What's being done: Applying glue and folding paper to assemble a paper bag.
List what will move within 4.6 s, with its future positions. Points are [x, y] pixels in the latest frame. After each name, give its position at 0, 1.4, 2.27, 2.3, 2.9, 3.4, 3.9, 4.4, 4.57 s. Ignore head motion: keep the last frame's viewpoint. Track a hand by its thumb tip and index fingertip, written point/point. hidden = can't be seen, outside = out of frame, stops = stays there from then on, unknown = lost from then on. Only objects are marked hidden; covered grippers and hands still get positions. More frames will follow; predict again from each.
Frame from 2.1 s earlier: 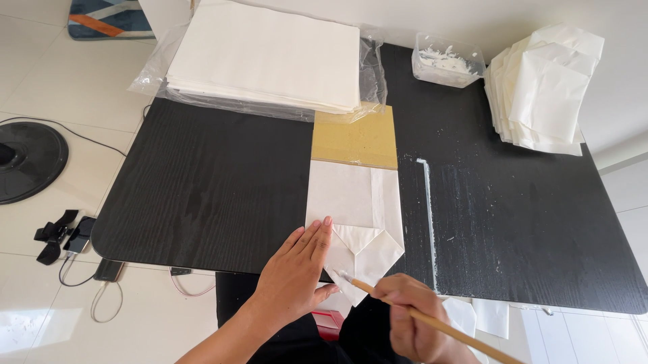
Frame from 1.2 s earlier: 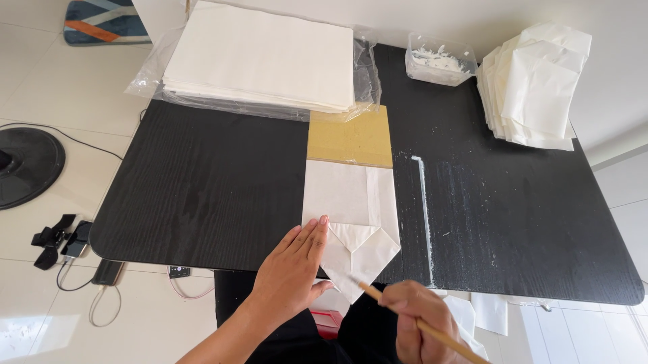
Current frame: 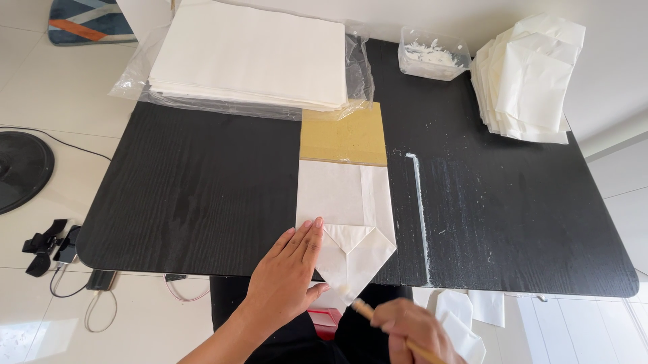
wooden glue brush: [415, 347] [421, 337] [439, 349] [449, 347] [483, 344] [472, 350] [472, 337] [514, 285] [557, 212]
left hand: [326, 285]/[323, 226] [328, 285]/[323, 223] [348, 284]/[321, 221] [347, 283]/[321, 221] [340, 285]/[319, 222] [343, 283]/[319, 222] [344, 287]/[319, 221] [346, 284]/[319, 220] [337, 285]/[323, 215]
right hand: [396, 328]/[390, 328] [401, 330]/[396, 321] [421, 334]/[411, 332] [435, 332]/[427, 331] [440, 324]/[431, 318] [429, 324]/[421, 322] [420, 313]/[413, 310] [475, 259]/[477, 254] [524, 176]/[520, 169]

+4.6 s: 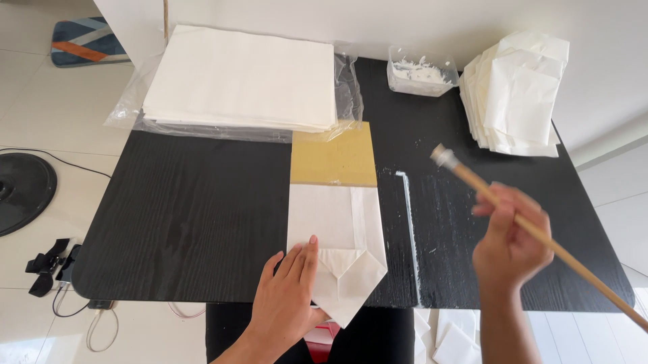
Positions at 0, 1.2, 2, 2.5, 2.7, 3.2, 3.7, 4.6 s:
wooden glue brush: [542, 238] [491, 90] stops
white paper bag: [336, 249] [343, 234] [328, 261] [331, 262] [327, 264] [327, 266] [342, 315] [300, 313]
yellow cardboard template: [333, 157] [333, 157] [331, 170] [337, 172] [341, 173] [342, 179] [332, 235] [338, 247]
left hand: [332, 307]/[315, 240] [345, 269]/[343, 273] [328, 310]/[337, 280] [338, 321]/[337, 284] [325, 310]/[336, 285] [329, 309]/[335, 282] [321, 305]/[311, 296] [339, 288]/[312, 219]
right hand: [507, 203]/[504, 196] [433, 109]/[446, 110] [342, 163]/[362, 142] [345, 150]/[368, 142] [352, 147]/[377, 141] [381, 167]/[388, 146] [367, 296]/[358, 282] [328, 224]/[362, 191]

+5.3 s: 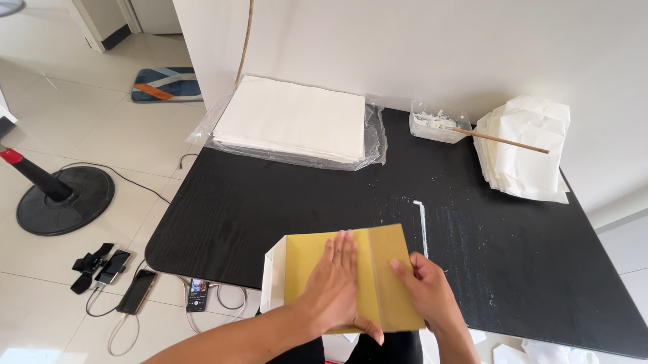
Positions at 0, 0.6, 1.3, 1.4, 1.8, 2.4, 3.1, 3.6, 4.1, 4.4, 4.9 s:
white paper bag: [273, 275] [312, 250] [327, 281] [330, 282] [340, 287] [320, 283] [310, 270] [320, 300] [327, 299] stops
yellow cardboard template: [352, 280] [387, 279] [401, 293] [405, 297] [428, 309] [410, 299] [393, 278] [346, 239] stops
left hand: [383, 344]/[356, 244] [315, 263]/[310, 269] [327, 285]/[301, 302] [330, 287]/[304, 304] [331, 290]/[307, 302] [312, 287]/[295, 303] [303, 260]/[277, 275] [314, 315]/[323, 326] [320, 320]/[327, 357] stops
right hand: [393, 261]/[412, 281] [444, 289]/[446, 284] [456, 276]/[450, 277] [461, 282]/[454, 280] [486, 298]/[483, 288] [455, 294]/[460, 278] [423, 271]/[447, 250] [342, 206]/[353, 179] [325, 216]/[336, 189] stops

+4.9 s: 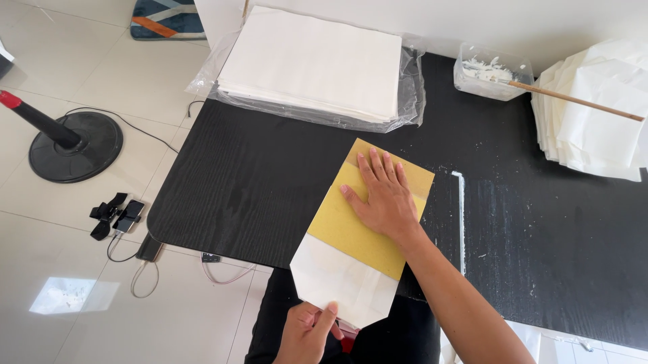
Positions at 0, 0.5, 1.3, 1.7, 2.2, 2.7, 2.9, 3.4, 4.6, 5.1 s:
white paper bag: [343, 280] [342, 280] [340, 276] [342, 276] [327, 277] [310, 272] [293, 267] [249, 207] [382, 232] [382, 270]
yellow cardboard template: [370, 209] [369, 210] [389, 214] [392, 215] [376, 207] [367, 199] [363, 195] [380, 204] [383, 170] [383, 170]
left hand: [335, 303]/[339, 339] [335, 304]/[336, 337] [328, 290]/[334, 302] [330, 297]/[329, 311] [315, 301]/[312, 316] [280, 316]/[284, 321] [250, 312]/[254, 316] [175, 235]/[173, 257] [328, 200]/[334, 187] [374, 247]/[384, 216]
right hand: [345, 186]/[361, 154] [343, 187]/[360, 156] [401, 139]/[427, 170] [404, 139]/[428, 171] [380, 129]/[411, 157] [369, 125]/[397, 154] [372, 121]/[395, 153] [392, 133]/[415, 158] [418, 253]/[425, 237] [411, 267]/[462, 224]

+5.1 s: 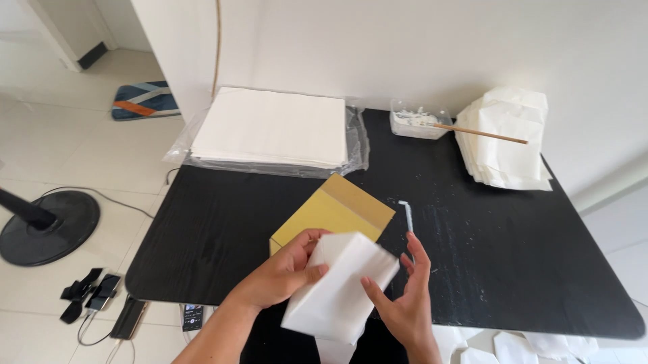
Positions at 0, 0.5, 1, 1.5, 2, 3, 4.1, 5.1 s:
white paper bag: [339, 286] [487, 274] [509, 150] [502, 161] hidden hidden hidden hidden
stack of white paper bags: [503, 139] [503, 139] [503, 139] [502, 143] [529, 194] [585, 222] [600, 224] [596, 225]
left hand: [326, 264]/[336, 239] [425, 206]/[420, 208] [497, 152]/[455, 148] [485, 150]/[450, 140] [516, 188]/[476, 184] [537, 230]/[538, 155] [527, 237]/[529, 179] [538, 237]/[558, 190]
right hand: [365, 281]/[401, 238] [533, 259]/[533, 256] [545, 136]/[552, 142] [514, 140]/[534, 146] [537, 196]/[540, 206] [579, 247]/[628, 248] [606, 250]/outside [616, 274]/[621, 267]

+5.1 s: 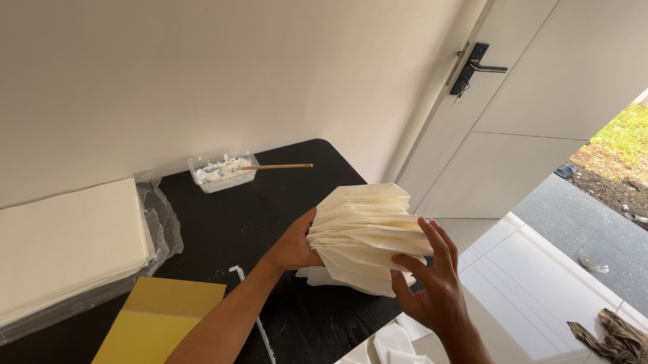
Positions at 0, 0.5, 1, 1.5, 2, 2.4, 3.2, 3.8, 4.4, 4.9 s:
stack of white paper bags: [364, 239] [360, 236] [358, 229] [354, 237] [362, 237] [360, 227] [372, 216] [329, 179] [311, 165] [316, 159]
left hand: [338, 263]/[340, 209] [341, 252]/[336, 210] [339, 254]/[338, 201] [339, 268]/[337, 212] [343, 250]/[342, 220] [346, 245]/[340, 199] [350, 210]/[332, 196] [312, 174]/[292, 179] [302, 168]/[279, 161] [310, 166]/[281, 165]
right hand: [396, 268]/[396, 262] [371, 282]/[388, 253] [383, 253]/[389, 227] [372, 270]/[366, 210] [383, 252]/[430, 193] [389, 243]/[398, 194] [402, 212]/[422, 195] [338, 150]/[351, 152] [318, 137]/[330, 136] [337, 133]/[356, 131]

